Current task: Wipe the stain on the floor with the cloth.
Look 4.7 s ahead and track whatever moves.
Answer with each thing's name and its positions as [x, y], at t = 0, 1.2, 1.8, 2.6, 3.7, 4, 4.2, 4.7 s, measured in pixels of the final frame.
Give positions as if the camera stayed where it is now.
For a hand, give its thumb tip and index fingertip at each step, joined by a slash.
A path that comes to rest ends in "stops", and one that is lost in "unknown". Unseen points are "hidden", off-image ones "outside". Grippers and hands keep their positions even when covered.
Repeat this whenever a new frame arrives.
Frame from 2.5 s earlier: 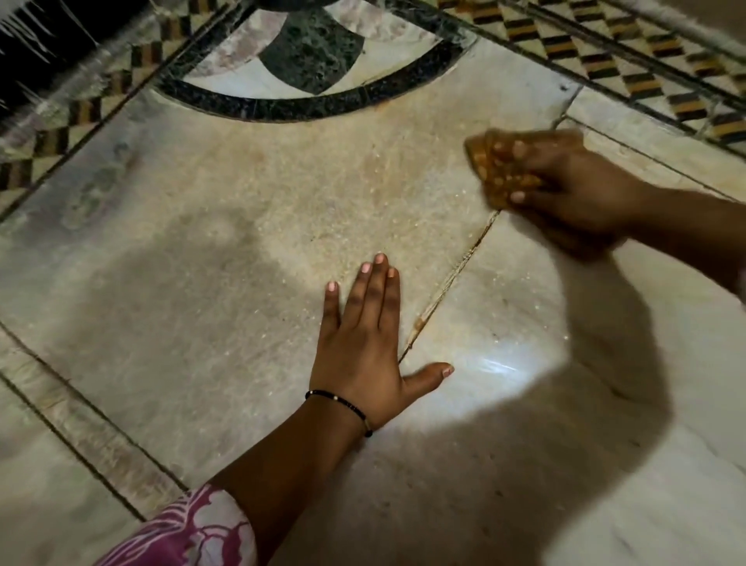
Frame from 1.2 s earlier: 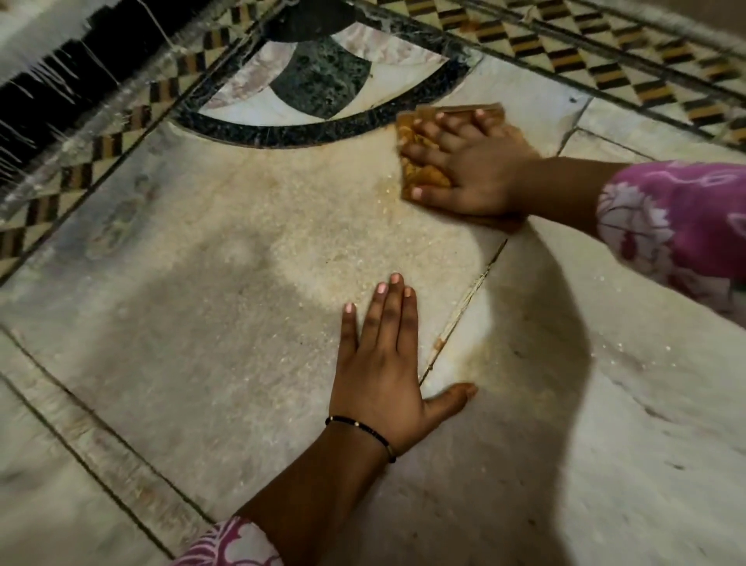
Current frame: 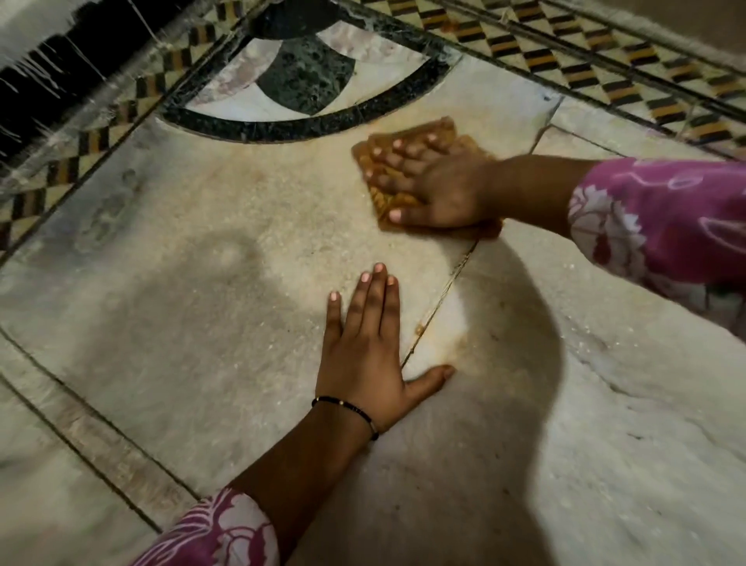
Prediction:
orange-brown patterned cloth: [425, 177] [397, 205] [437, 210] [514, 196] [535, 259] [519, 252] [532, 190] [487, 206]
left hand: [451, 361]/[391, 279] [449, 359]/[389, 280] [450, 359]/[388, 282] [450, 359]/[388, 282] [440, 360]/[380, 262] [408, 303]/[356, 205] [404, 294]/[360, 201] [407, 292]/[339, 204]
right hand: [389, 214]/[372, 169] [354, 232]/[337, 203] [378, 209]/[382, 173] [469, 161]/[482, 163] [652, 177]/[627, 146] [486, 308]/[476, 235] [493, 214]/[499, 159] [464, 226]/[445, 196]

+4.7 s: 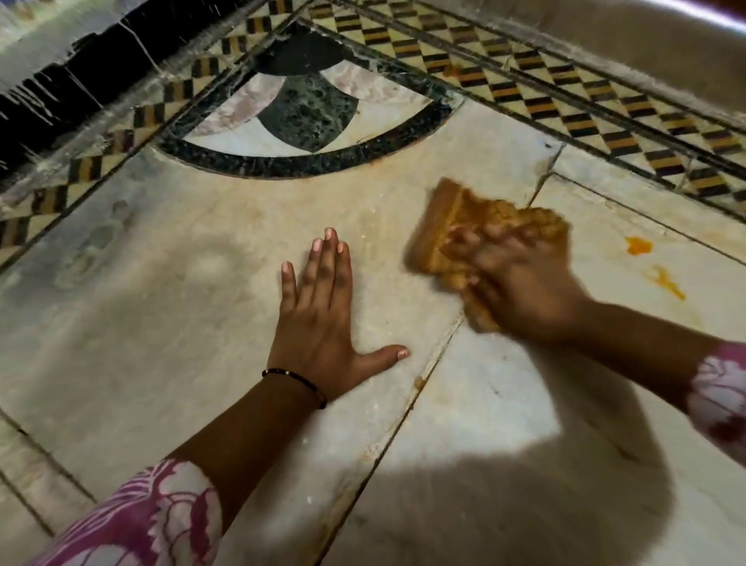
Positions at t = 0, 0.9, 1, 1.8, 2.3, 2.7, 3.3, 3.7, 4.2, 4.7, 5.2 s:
orange-brown patterned cloth: [490, 251] [407, 212] [427, 259] [636, 428] outside [601, 255] [640, 243] outside outside outside [731, 375]
left hand: [407, 342]/[338, 247] [407, 338]/[333, 239] [406, 339]/[331, 241] [475, 402]/[423, 304] [573, 405]/[529, 291] [568, 400]/[524, 293] [572, 400]/[528, 290] [572, 400]/[528, 289] [572, 400]/[530, 291] [571, 400]/[527, 287] [570, 400]/[522, 276]
right hand: [467, 275]/[447, 240] [363, 233]/[355, 187] [397, 297]/[371, 248] [598, 463]/[574, 384] [717, 418]/[714, 347] [568, 260]/[565, 214] [601, 234]/[616, 195] [737, 279]/outside [706, 248]/[716, 221] [717, 296]/[734, 255] [694, 368]/[696, 309]

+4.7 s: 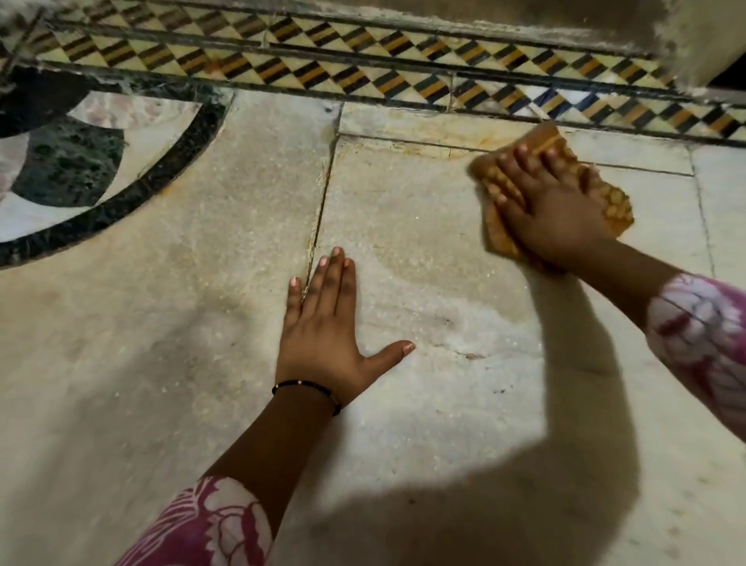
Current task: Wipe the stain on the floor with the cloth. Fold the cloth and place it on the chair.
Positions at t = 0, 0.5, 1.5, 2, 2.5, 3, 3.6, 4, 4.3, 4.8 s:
orange-brown patterned cloth: [550, 196] [533, 251] [430, 235] [459, 210] [560, 366] [450, 299] hidden hidden hidden hidden
left hand: [411, 335]/[345, 253] [411, 335]/[330, 247] [409, 336]/[334, 250] [411, 335]/[336, 251] [409, 335]/[337, 250] [344, 313]/[322, 266] unknown
right hand: [496, 192]/[501, 151] [492, 263]/[485, 211] [394, 267]/[372, 220] [419, 233]/[408, 181] [512, 394]/[500, 331] [406, 315]/[438, 268] unknown

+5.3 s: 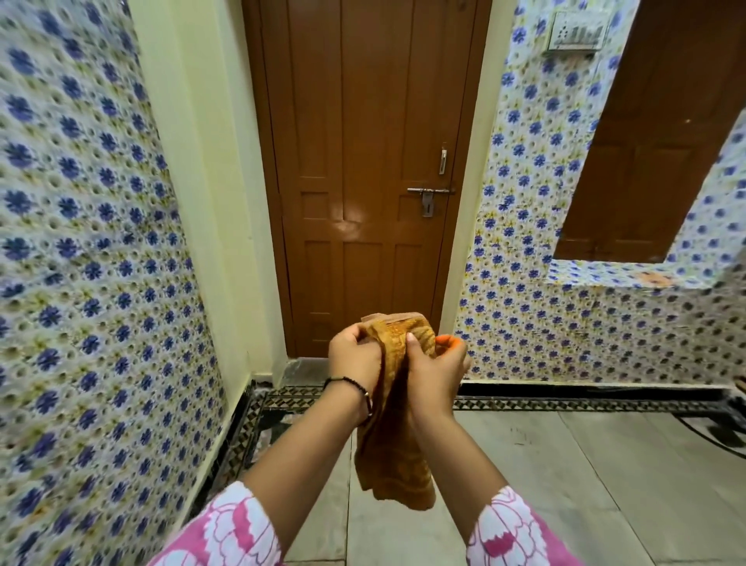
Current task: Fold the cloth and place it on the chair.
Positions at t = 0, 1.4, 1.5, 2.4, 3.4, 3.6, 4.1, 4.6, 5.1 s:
orange-brown patterned cloth: [394, 408] [405, 382] [401, 385] [410, 367] [392, 394] [393, 388] [403, 388] [411, 382] [422, 405]
left hand: [391, 335]/[391, 322] [349, 228]/[371, 230] [384, 236]/[409, 235] [409, 334]/[403, 298] [366, 329]/[369, 336] [377, 347]/[367, 315] [367, 344]/[366, 315] [365, 322]/[356, 296] [386, 398]/[385, 349]
right hand: [410, 332]/[429, 336] [474, 244]/[459, 238] [433, 258]/[428, 256] [456, 243]/[428, 261] [406, 336]/[407, 333] [417, 365]/[412, 342] [441, 342]/[436, 332] [458, 327]/[454, 310] [448, 384]/[460, 341]

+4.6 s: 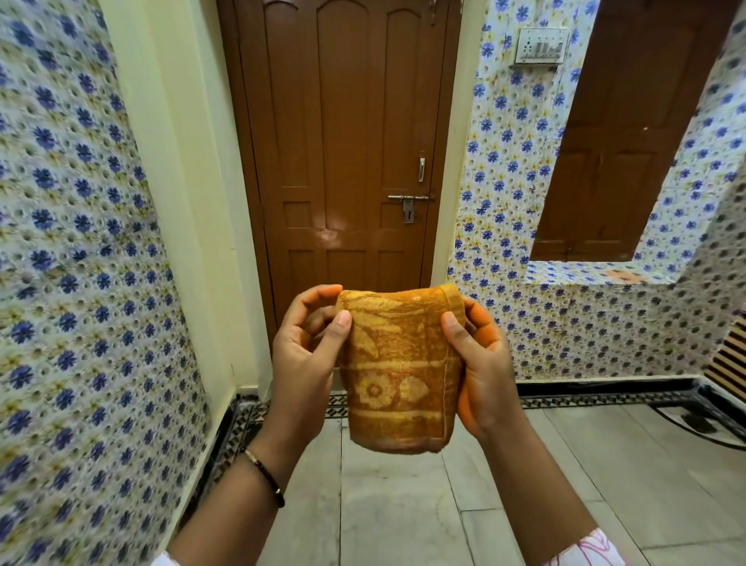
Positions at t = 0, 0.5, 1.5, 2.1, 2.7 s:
orange-brown patterned cloth: [399, 369] [410, 393] outside outside hidden
left hand: [353, 313]/[343, 289] [375, 387]/[373, 339] [738, 549]/[730, 526] outside unknown
right hand: [441, 313]/[436, 299] [434, 371]/[444, 331] outside unknown

